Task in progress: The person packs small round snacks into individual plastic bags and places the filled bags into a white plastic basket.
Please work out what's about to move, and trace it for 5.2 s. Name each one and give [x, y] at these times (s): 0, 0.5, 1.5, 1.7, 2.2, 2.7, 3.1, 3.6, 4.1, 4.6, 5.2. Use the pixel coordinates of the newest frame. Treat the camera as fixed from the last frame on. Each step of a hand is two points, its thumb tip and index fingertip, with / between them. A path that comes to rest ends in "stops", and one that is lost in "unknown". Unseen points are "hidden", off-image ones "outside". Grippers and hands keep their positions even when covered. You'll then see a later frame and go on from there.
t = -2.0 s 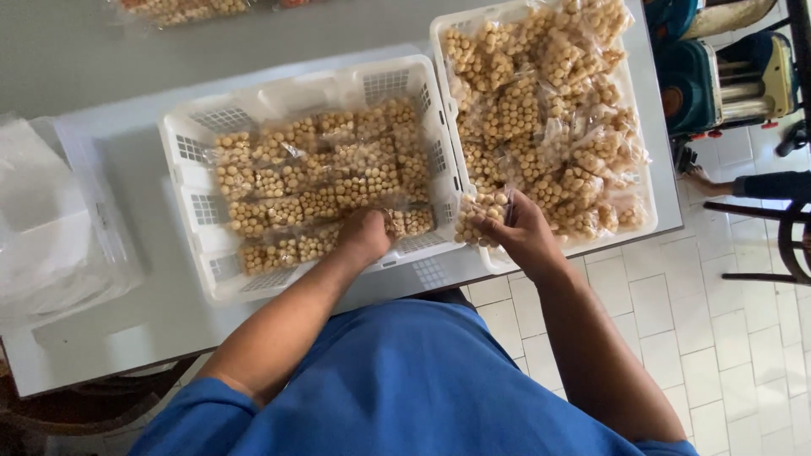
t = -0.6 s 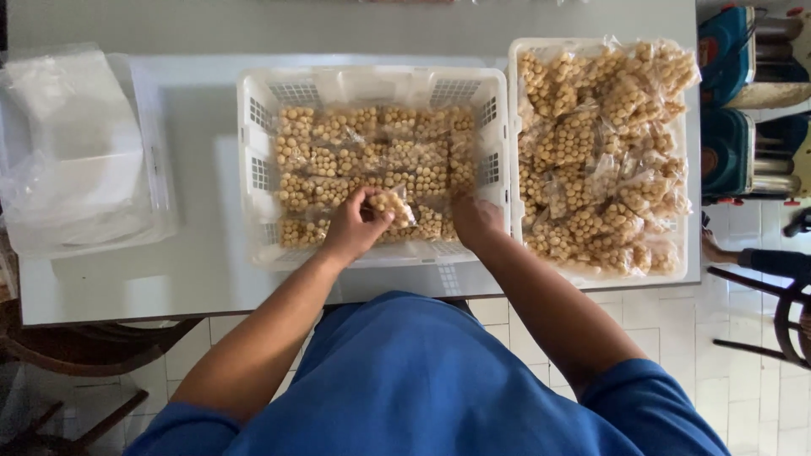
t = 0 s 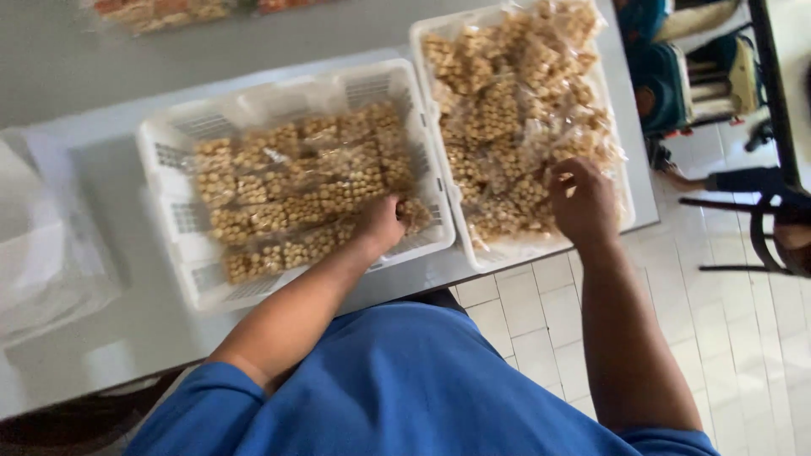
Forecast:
small clear bag of round snacks: hidden hidden hidden hidden [409, 205] [211, 243] [216, 247] [239, 259] [199, 286] hidden hidden
small clear bag of round snacks: hidden [588, 142] [573, 152] [575, 149] [447, 184] [326, 212] [334, 217] [339, 228] [305, 225] [340, 213] [340, 220]
small clear bag of round snacks: hidden hidden hidden hidden hidden hidden hidden hidden [279, 234] [228, 237] [257, 259]
left hand: [410, 212]/[405, 209] [396, 216]/[394, 226] [404, 208]/[399, 216] [404, 218]/[393, 216] [404, 231]/[392, 177] [235, 255]/[219, 232] [215, 248]/[219, 244] [240, 267]/[245, 268] [289, 233]/[288, 247] [241, 251]/[221, 241] [268, 261]/[267, 260]
right hand: [555, 179]/[550, 171] [572, 156]/[613, 128] [564, 171]/[576, 141] [579, 155]/[588, 140] [457, 192]/[441, 156] [339, 206]/[341, 202] [353, 215]/[351, 206] [350, 229]/[337, 205] [323, 226]/[322, 218] [339, 221]/[338, 222] [338, 224]/[344, 218]

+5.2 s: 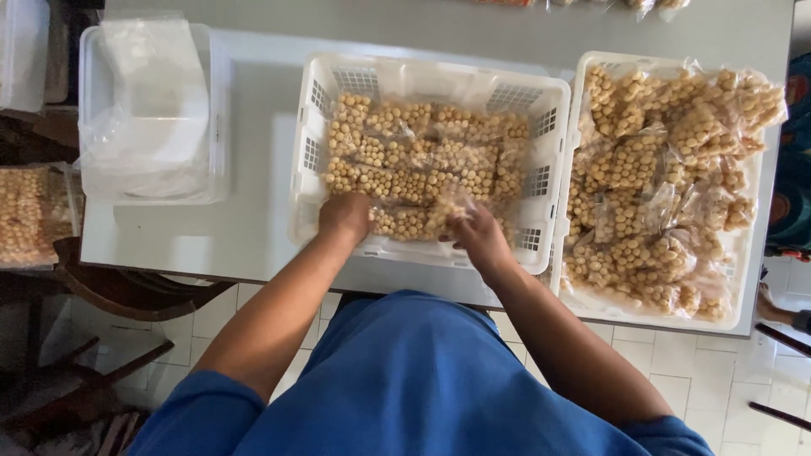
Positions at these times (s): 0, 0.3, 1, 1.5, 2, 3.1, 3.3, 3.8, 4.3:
small clear bag of round snacks: [449, 210] [403, 222] [401, 273] [397, 274] [396, 282] [363, 213] [342, 211] [334, 215] [334, 215]
small clear bag of round snacks: hidden hidden hidden hidden hidden [676, 206] [670, 202] [696, 205] [654, 219]
left hand: [365, 221]/[362, 220] [381, 209]/[377, 207] [405, 213]/[406, 204] [386, 283]/[393, 279] [386, 289]/[392, 273] [341, 213]/[381, 212] [345, 226]/[354, 219] [391, 231]/[402, 218] [459, 228]/[468, 213]
right hand: [449, 213]/[452, 209] [412, 214]/[417, 218] [413, 219]/[412, 217] [444, 233]/[437, 222] [615, 204]/[616, 189] [646, 212]/[690, 194] [639, 211]/[682, 196] [692, 217]/[686, 209] [679, 221]/[688, 221]

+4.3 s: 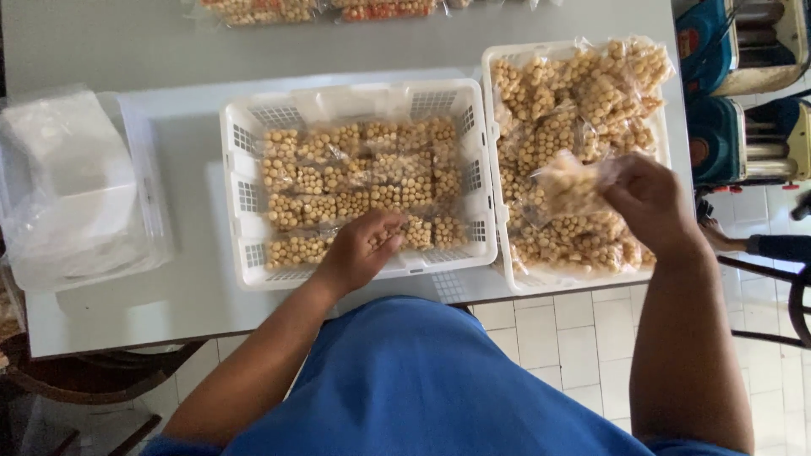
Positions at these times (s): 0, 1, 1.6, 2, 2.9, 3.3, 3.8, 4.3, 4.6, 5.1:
small clear bag of round snacks: [560, 185] [356, 219] [374, 235] hidden hidden hidden hidden hidden hidden hidden
small clear bag of round snacks: [577, 190] [450, 210] [454, 219] [407, 220] [444, 192] [400, 230] hidden hidden hidden hidden
small clear bag of round snacks: hidden hidden hidden [386, 217] [334, 226] [320, 234] [356, 210] [427, 209] [423, 220] [426, 227]
left hand: [400, 238]/[407, 222] [355, 231]/[356, 218] [385, 236]/[380, 236] [406, 227]/[399, 209] [345, 226]/[342, 223] [332, 225]/[328, 223] [361, 213]/[367, 211] [419, 218]/[412, 196] [420, 226]/[412, 221] [412, 229]/[392, 197]
right hand: [598, 187]/[605, 186] [475, 202]/[475, 198] [475, 214]/[479, 214] [418, 196]/[426, 205] [457, 186]/[428, 163] [404, 234]/[414, 224] [387, 221]/[385, 204] [432, 203]/[428, 204] [489, 193]/[482, 177] [539, 220]/[555, 184]

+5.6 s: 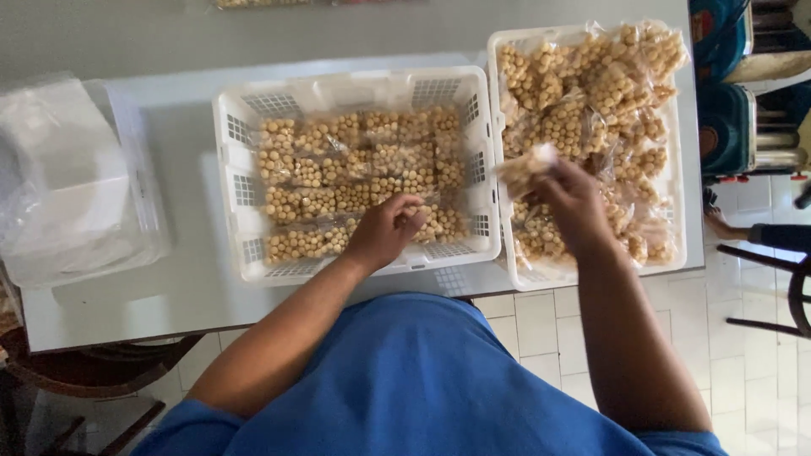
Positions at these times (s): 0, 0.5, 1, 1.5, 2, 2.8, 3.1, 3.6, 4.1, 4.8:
small clear bag of round snacks: [526, 171] [449, 216] stops
small clear bag of round snacks: hidden hidden hidden hidden [540, 196] [346, 216] [282, 149] [281, 134] [274, 136] [274, 136]
small clear bag of round snacks: hidden hidden hidden hidden hidden hidden hidden hidden [369, 191] [304, 129]
small clear bag of round snacks: hidden hidden [625, 217] [589, 205] [554, 189] [391, 226] [392, 227] [397, 206] [403, 177] [417, 191]
left hand: [425, 212]/[422, 203] [450, 225]/[444, 208] [433, 213]/[427, 226] [416, 224]/[395, 237] [416, 234]/[413, 221] [340, 215]/[338, 221] [274, 150]/[267, 140] [281, 132]/[266, 114] [375, 209]/[361, 193] [310, 129]/[294, 118]
right hand: [532, 182]/[526, 176] [556, 193]/[547, 175] [606, 234]/[635, 210] [575, 212]/[587, 205] [565, 197]/[574, 192] [415, 216]/[412, 225] [410, 216]/[418, 221] [411, 195]/[416, 199] [412, 169]/[416, 176] [425, 188]/[430, 193]

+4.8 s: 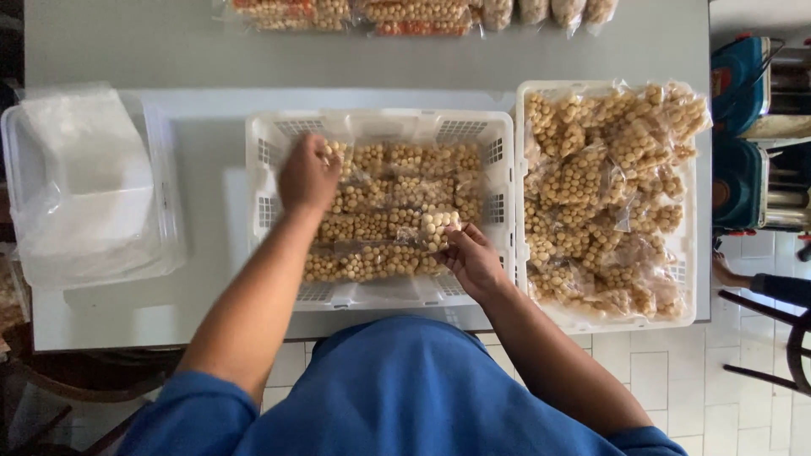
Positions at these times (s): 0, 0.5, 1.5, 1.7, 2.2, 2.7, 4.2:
small clear bag of round snacks: [438, 229] [405, 209] [367, 162] stops
small clear bag of round snacks: hidden hidden hidden hidden [640, 214] [662, 212] [403, 168]
small clear bag of round snacks: hidden hidden hidden hidden hidden [649, 214] [336, 254]
left hand: [338, 160]/[324, 148] [370, 183]/[422, 217] [361, 161]/[355, 139] [364, 155]/[354, 135] [374, 213]/[372, 196] [385, 233]/[385, 219] [345, 260]/[335, 254]
right hand: [446, 227]/[451, 232] [426, 219]/[418, 208] [505, 227]/[499, 210] [615, 214]/[615, 206] [604, 224]/[667, 200] [665, 219]/[671, 210] [425, 162]/[418, 162]

